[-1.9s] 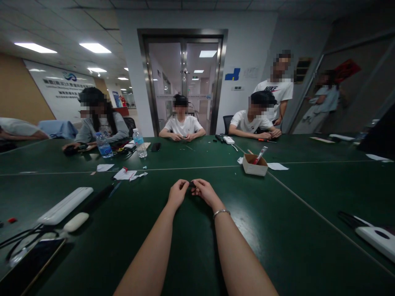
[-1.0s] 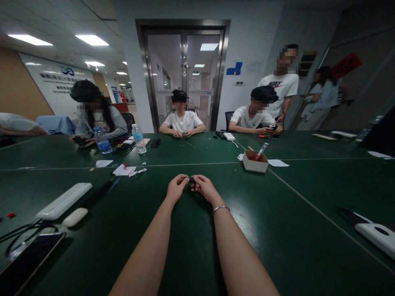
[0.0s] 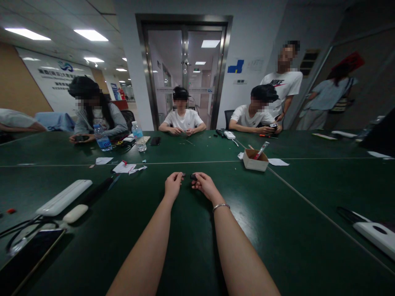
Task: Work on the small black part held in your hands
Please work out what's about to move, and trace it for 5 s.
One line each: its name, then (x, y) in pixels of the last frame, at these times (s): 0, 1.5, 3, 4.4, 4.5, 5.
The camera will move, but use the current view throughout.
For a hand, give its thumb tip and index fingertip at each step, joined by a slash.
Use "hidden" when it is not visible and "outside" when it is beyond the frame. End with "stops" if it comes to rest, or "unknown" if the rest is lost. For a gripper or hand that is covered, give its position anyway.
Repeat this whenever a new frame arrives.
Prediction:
left hand: (182, 173)/(184, 175) (186, 174)/(186, 183) (187, 176)/(187, 174) stops

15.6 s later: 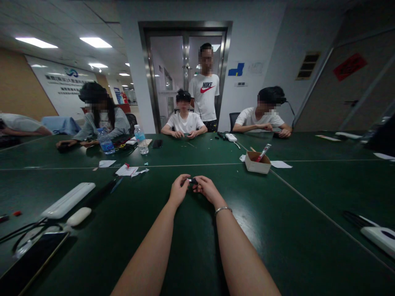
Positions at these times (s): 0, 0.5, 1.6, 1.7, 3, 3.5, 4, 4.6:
left hand: (189, 180)/(190, 177) (189, 181)/(190, 176) (191, 181)/(191, 179) (191, 181)/(191, 179) (186, 177)/(188, 179) (189, 179)/(190, 183) (188, 177)/(188, 187) (185, 176)/(186, 188)

